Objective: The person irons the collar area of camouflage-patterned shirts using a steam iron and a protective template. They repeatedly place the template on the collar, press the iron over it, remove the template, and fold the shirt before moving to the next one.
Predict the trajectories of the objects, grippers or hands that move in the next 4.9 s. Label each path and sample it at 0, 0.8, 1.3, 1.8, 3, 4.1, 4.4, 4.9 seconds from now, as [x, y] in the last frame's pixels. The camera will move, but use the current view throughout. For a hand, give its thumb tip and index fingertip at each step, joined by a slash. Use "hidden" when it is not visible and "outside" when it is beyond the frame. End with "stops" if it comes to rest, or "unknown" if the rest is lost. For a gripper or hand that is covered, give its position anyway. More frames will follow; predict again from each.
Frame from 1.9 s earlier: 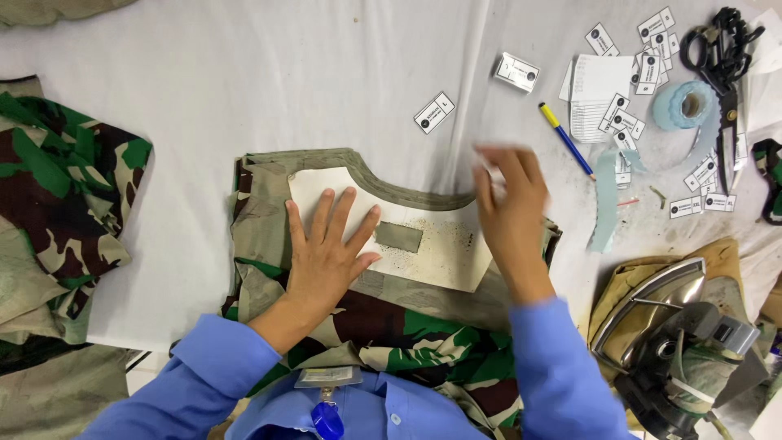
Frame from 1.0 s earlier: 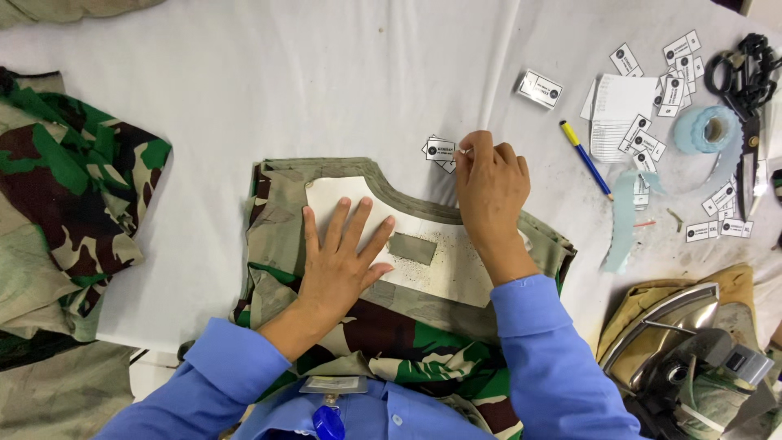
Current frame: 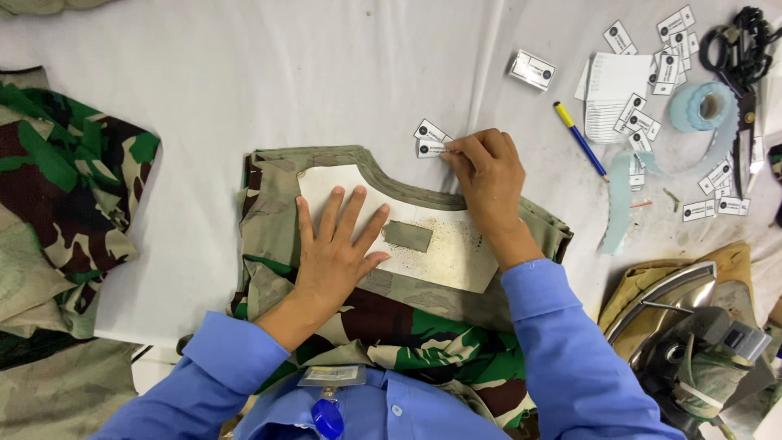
white cardboard collar template with cutout: [407, 238] [407, 238] [407, 238] [407, 238] [407, 238] [405, 241] [392, 173] [342, 72]
steam iron: [690, 342] [690, 342] [690, 342] [690, 342] [556, 306] [684, 347] stops
small white size label: [433, 148] [474, 237] [441, 238] [409, 238] stops
camouflage shirt panel: [397, 334] [397, 334] [397, 334] [397, 334] [397, 334] [397, 334] [372, 327] [382, 295]
left hand: [389, 252]/[386, 209] [388, 256]/[386, 213] [384, 254]/[383, 210] [385, 258]/[386, 218] [379, 268]/[390, 228] [300, 196]/[304, 200] [227, 177]/[214, 164] [266, 237]/[264, 232]
right hand: [447, 151]/[453, 148] [478, 243]/[487, 238] [452, 250]/[458, 243] [433, 264]/[426, 245] [573, 304]/[592, 282] [719, 338]/[766, 337] [451, 351]/[450, 341] [544, 295]/[535, 307]

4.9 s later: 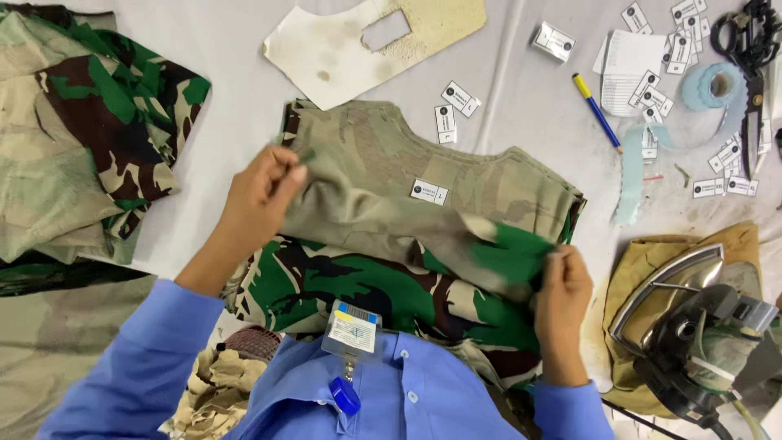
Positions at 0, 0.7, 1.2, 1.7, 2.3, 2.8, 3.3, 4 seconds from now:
white cardboard collar template with cutout: [385, 33] [385, 33] [385, 33] [385, 33] [432, 219] [429, 197] stops
small white size label: [446, 123] [446, 123] [446, 123] [446, 123] [446, 123] [446, 123] [443, 122] [507, 196]
camouflage shirt panel: [409, 230] [423, 204] [426, 204] [416, 236] stops
left hand: [304, 171]/[302, 169] [353, 125]/[357, 102] [388, 185]/[372, 107] [309, 41]/outside [373, 169]/[363, 151] [415, 203]/[420, 162] stops
right hand: [559, 254]/[550, 265] [551, 211]/[589, 190] [559, 205]/[573, 188] [499, 197]/[511, 169] [525, 228]/[534, 224] [516, 196]/[530, 205] [453, 140]/[464, 133] [512, 197]/[509, 195]

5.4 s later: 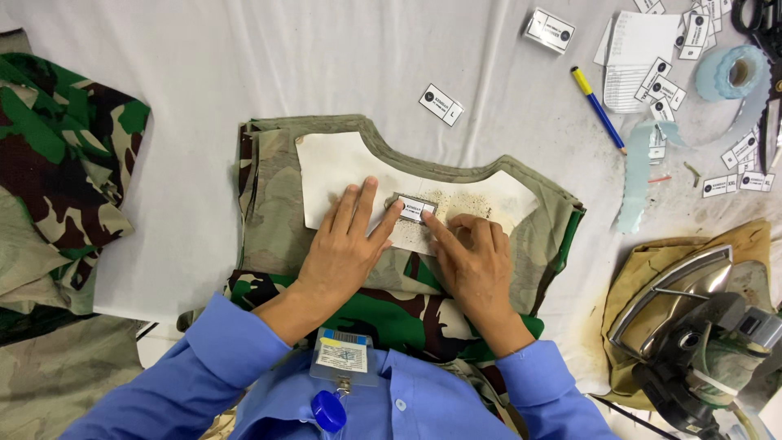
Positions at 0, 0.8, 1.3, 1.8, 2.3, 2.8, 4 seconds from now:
white cardboard collar template with cutout: [414, 213] [414, 213] [414, 213] [414, 213] [414, 213] [403, 184] [390, 71]
steam iron: [696, 330] [696, 330] [671, 320] [490, 245] [573, 301] [681, 330] [681, 330]
camouflage shirt panel: [385, 318] [385, 318] [385, 318] [385, 318] [385, 318] [385, 318] [362, 329]
left hand: [387, 239]/[398, 202] [385, 239]/[398, 202] [383, 240]/[395, 203] [385, 242]/[395, 203] [319, 175]/[293, 136] [249, 139]/[238, 129] [316, 339]/[301, 329]
right hand: [437, 240]/[428, 219] [539, 251]/[543, 222] [698, 317]/[712, 297] [462, 280]/[467, 229] [583, 286]/[586, 250] [665, 316]/[655, 305] [491, 298]/[488, 297]

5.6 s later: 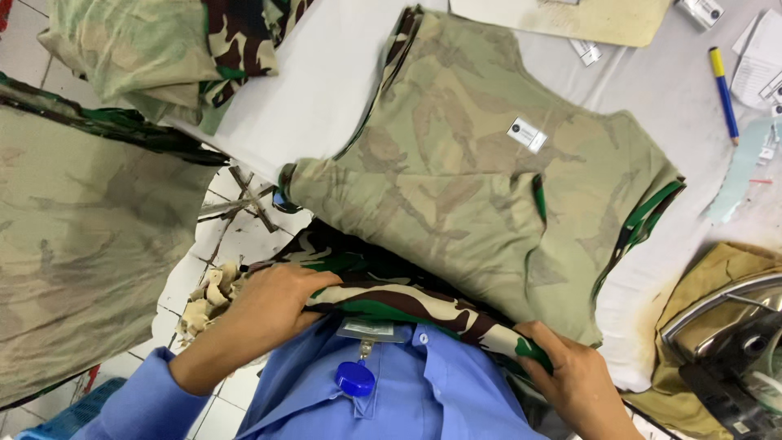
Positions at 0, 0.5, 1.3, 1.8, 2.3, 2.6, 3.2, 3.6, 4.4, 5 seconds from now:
camouflage shirt panel: [434, 226] [434, 226] [442, 226] [503, 335] [434, 303] [448, 313] [502, 193] [518, 173] [496, 196] [528, 170]
folded bundle of camouflage fabric: [422, 308] [163, 203] [204, 56] stops
left hand: [322, 317]/[338, 285] [35, 218]/[54, 168] [367, 208]/[385, 160] [295, 263]/[298, 255] [302, 248]/[301, 257] [280, 233]/[284, 252] [437, 79]/[418, 49] [427, 49]/[420, 33] [334, 197]/[324, 196] [460, 196]/[453, 172]
right hand: [520, 363]/[519, 336] [284, 231]/[297, 217] [523, 253]/[525, 251] [699, 425]/[731, 434] [576, 359]/[559, 342] [617, 379]/[590, 357] [636, 223]/[652, 202] [669, 202]/[680, 171] [573, 359]/[569, 359] [585, 203]/[587, 185]

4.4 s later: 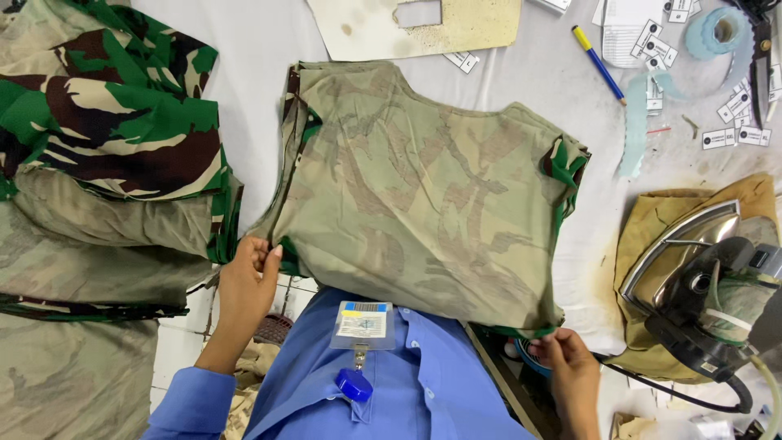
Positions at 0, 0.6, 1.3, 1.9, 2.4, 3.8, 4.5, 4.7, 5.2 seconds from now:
white cardboard collar template with cutout: [417, 20] [417, 20] [417, 20] [442, 173] [438, 151] stops
small white size label: [462, 60] [462, 60] [462, 60] [462, 60] [462, 60] [517, 140] [438, 146] stops
left hand: [275, 250]/[268, 251] [386, 218]/[375, 197] [356, 25]/outside [367, 125]/[356, 115] [415, 145]/[410, 109] [426, 151]/[422, 111] [423, 155]/[418, 112] [423, 157]/[415, 115] [416, 189]/[429, 134]
right hand: [546, 336]/[543, 336] [503, 192]/[499, 175] [499, 150]/[509, 124] [573, 175]/[550, 166] [532, 146]/[555, 139] [522, 142]/[522, 142] [574, 192]/[589, 175] [726, 242]/outside [754, 265]/[755, 266]

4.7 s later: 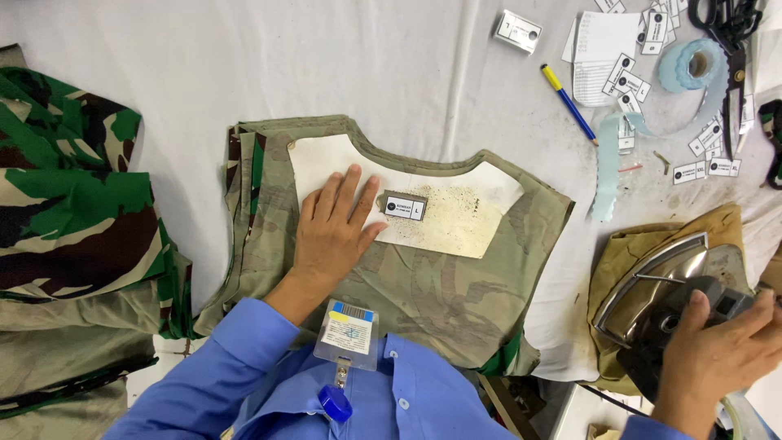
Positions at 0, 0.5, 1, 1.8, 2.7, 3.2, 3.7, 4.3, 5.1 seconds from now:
white cardboard collar template with cutout: [403, 209] [403, 209] [403, 209] [403, 209] [326, 144] outside stops
steam iron: [676, 318] [669, 317] [481, 250] [669, 312] [733, 301] [733, 301] [733, 301] hidden hidden
stack of white labels: [517, 31] [517, 31] [517, 31] [517, 31] [511, 38] [428, 92] [438, 68] [425, 60] [425, 60]
folded bundle of camouflage fabric: [83, 242] [83, 242] [83, 242] [83, 242] [83, 242] [83, 242] [83, 242] [83, 242] outside
left hand: [387, 225]/[375, 180] [383, 245]/[392, 195] [381, 252]/[392, 197] [320, 163]/[305, 141] [164, 135]/[153, 131] [429, 117]/[420, 76] [415, 84]/[412, 18] outside outside
right hand: [693, 290]/[757, 288] [718, 305]/[719, 301] [464, 282]/[477, 234] [728, 287]/[721, 293] [499, 48]/[515, 20] [440, 66]/[444, 77] [464, 83]/[472, 54] [303, 253]/[294, 248] [39, 241]/outside

